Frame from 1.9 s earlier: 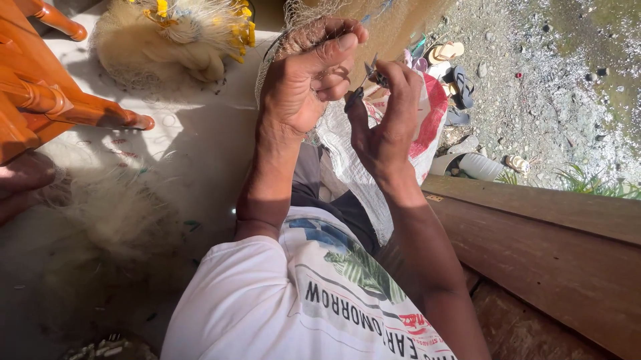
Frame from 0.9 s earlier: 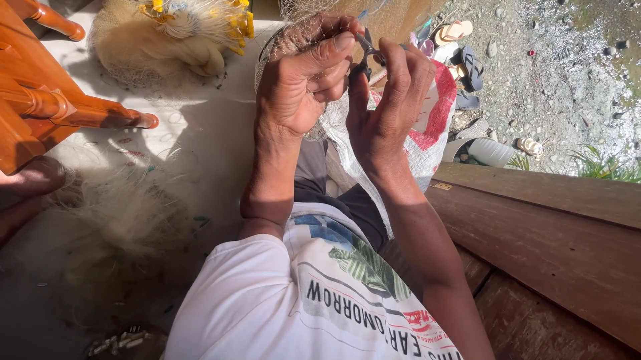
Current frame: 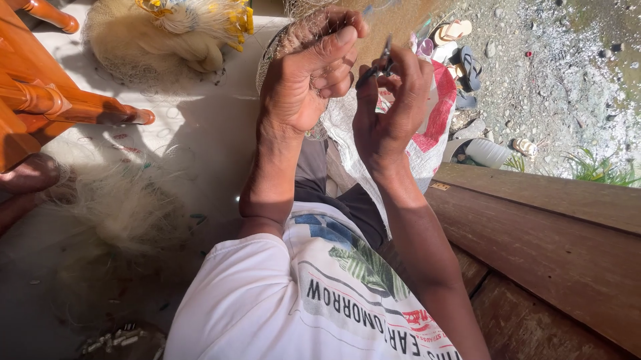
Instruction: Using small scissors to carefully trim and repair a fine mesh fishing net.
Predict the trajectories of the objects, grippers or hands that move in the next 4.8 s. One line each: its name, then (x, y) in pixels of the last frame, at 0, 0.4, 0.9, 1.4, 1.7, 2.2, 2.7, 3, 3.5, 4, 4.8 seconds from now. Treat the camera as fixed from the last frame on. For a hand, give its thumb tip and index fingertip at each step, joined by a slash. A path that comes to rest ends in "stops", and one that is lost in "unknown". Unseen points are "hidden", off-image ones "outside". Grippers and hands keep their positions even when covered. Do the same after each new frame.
small black-handled scissors: (383, 62) (411, 76) (409, 66) (396, 82) (385, 98) (418, 66) (482, 40) (402, 3) (388, 3) (480, 48) (451, 55)
fine mesh fishing net with blue cord: (309, 25) (304, 28) (305, 33) (297, 38) (297, 31) (326, 26) (321, 21) (315, 22) (311, 27) (350, 30) (353, 35)
left hand: (345, 39)/(356, 31) (346, 43)/(350, 31) (323, 26)/(317, 23) (335, 8)/outside (340, 3)/outside (388, 19)/(378, 16) (364, 6)/(348, 22) (355, 9)/(346, 20) (359, 43)/(342, 51) (384, 53)/(403, 48) (398, 62)/(410, 47)
right hand: (365, 69)/(394, 45) (386, 87)/(425, 57) (386, 81)/(423, 47) (368, 106)/(398, 72) (363, 112)/(391, 80) (406, 76)/(433, 46) (441, 56)/(506, 9) (395, 5)/outside (379, 11)/outside (459, 58)/(498, 7) (429, 61)/(468, 12)

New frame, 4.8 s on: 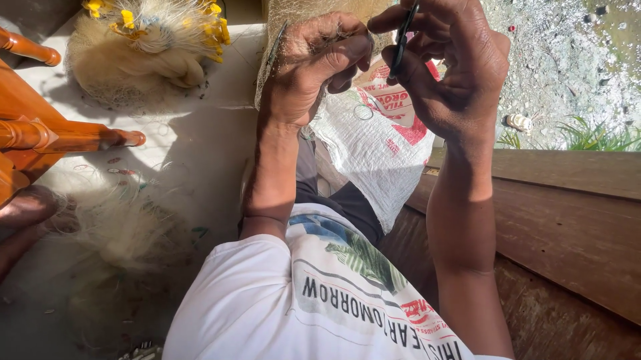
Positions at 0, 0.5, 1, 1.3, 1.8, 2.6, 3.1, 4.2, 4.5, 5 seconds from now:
small black-handled scissors: (403, 40) (397, 34) (396, 87) (395, 71) (401, 61) (399, 60) (395, 60) (384, 68) stops
fine mesh fishing net with blue cord: (306, 32) (299, 32) (314, 37) (320, 35) (315, 35) (318, 37) (314, 38) (302, 48) stops
left hand: (355, 53)/(366, 37) (346, 44)/(339, 30) (369, 50)/(329, 35) (379, 50)/(337, 32) (378, 50)/(332, 34) (380, 52)/(335, 38) (377, 53)/(333, 40) (362, 63)/(316, 46) (360, 65)/(318, 48) (361, 67)/(319, 50)
right hand: (385, 49)/outside (376, 53)/(395, 0) (387, 91)/(403, 66) (387, 80)/(409, 54) (389, 72)/(415, 47) (389, 68)/(410, 45) (384, 68)/(407, 47) (373, 76)/(393, 53) stops

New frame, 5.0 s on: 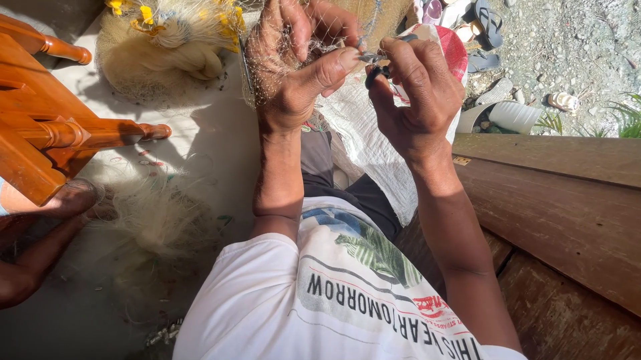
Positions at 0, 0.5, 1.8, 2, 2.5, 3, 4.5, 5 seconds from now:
small black-handled scissors: (378, 58) (377, 59) (376, 61) (376, 62) (377, 63) (374, 64) (371, 68) (370, 70)
right hand: (369, 69)/(384, 41) (366, 67)/(379, 44) (366, 69)/(379, 45) (366, 69)/(379, 48) (367, 69)/(378, 47) (364, 78)/(376, 48) (363, 84)/(371, 53) (363, 92)/(373, 52)

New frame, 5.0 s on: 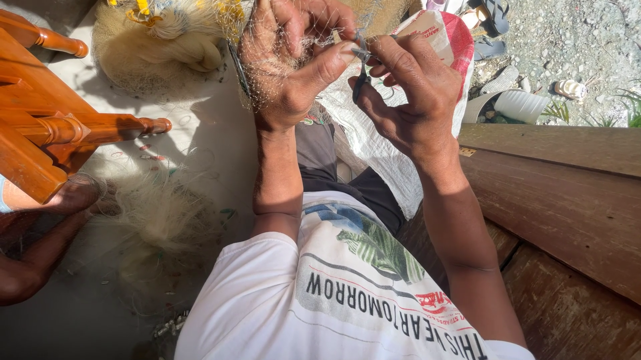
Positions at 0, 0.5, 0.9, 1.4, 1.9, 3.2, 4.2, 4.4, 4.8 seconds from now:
small black-handled scissors: (366, 60) (366, 60) (366, 60) (415, 28) (372, 14) (431, 25) outside (509, 52) (450, 62)
fine mesh fishing net with blue cord: (278, 52) (280, 52) (280, 54) (273, 39) (286, 36) (284, 29) (270, 9) (275, 3) outside
left hand: (347, 53)/(293, 44) (347, 53)/(292, 46) (345, 54)/(294, 43) (319, 36)/(287, 26) (296, 13)/outside (331, 23)/outside (334, 37)/(339, 24) (336, 42)/(344, 33) (388, 50)/(399, 41)
right hand: (359, 83)/(369, 41) (359, 84)/(366, 43) (363, 75)/(364, 44) (389, 34)/outside (363, 10)/outside (400, 29)/outside (418, 22)/outside (461, 47)/(588, 18) (407, 80)/(477, 35)

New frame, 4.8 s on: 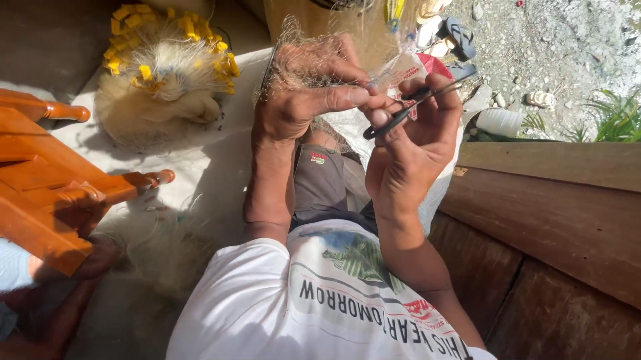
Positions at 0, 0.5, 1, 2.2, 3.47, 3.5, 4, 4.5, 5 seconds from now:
small black-handled scissors: (416, 102) (403, 92) (416, 108) (379, 83) (387, 90) (386, 91) (371, 88) (373, 89) (375, 92)
fine mesh fishing net with blue cord: (306, 60) (298, 64) (305, 52) (316, 58) (319, 61) (320, 61) (317, 65) (316, 68) (317, 72)
left hand: (363, 99)/(370, 91) (350, 92)/(357, 88) (351, 71)/(349, 65) (361, 69)/(368, 64) (378, 66)/(380, 61) (377, 65)/(380, 57) (373, 58)/(382, 50) (373, 66)/(380, 47) (378, 71)/(380, 55)
right hand: (382, 119)/(433, 79) (365, 108)/(425, 69) (383, 114)/(443, 84) (368, 87)/(394, 73) (370, 94)/(401, 71) (369, 97)/(400, 73) (354, 108)/(382, 74) (360, 104)/(384, 73) (363, 105)/(387, 75)

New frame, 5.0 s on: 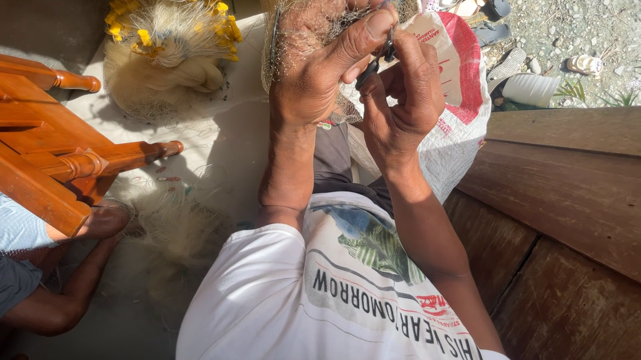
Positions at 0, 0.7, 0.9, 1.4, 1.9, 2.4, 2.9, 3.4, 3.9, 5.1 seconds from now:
small black-handled scissors: (382, 54) (381, 58) (376, 61) (377, 58) (402, 62) (377, 46) (367, 48) (368, 50) (371, 51) (370, 58)
fine mesh fishing net with blue cord: (306, 30) (306, 35) (302, 36) (291, 36) (292, 38) (273, 36) (272, 38) (274, 41) (279, 39) (275, 43)
left hand: (382, 25)/(384, 3) (376, 31)/(381, 15) (370, 33)/(376, 16) (350, 50)/(352, 34) (335, 40)/(345, 26) (315, 41)/(322, 24) (318, 45)/(325, 31) (321, 46)/(328, 26) (327, 49)/(336, 27) (327, 50)/(334, 33)
right hand: (368, 71)/(395, 32) (362, 65)/(387, 33) (363, 77)/(384, 43) (361, 73)/(385, 41) (390, 67)/(411, 41) (369, 52)/(382, 27) (357, 57)/(366, 30) (364, 61)/(371, 32) (371, 61)/(375, 35) (360, 69)/(373, 42)

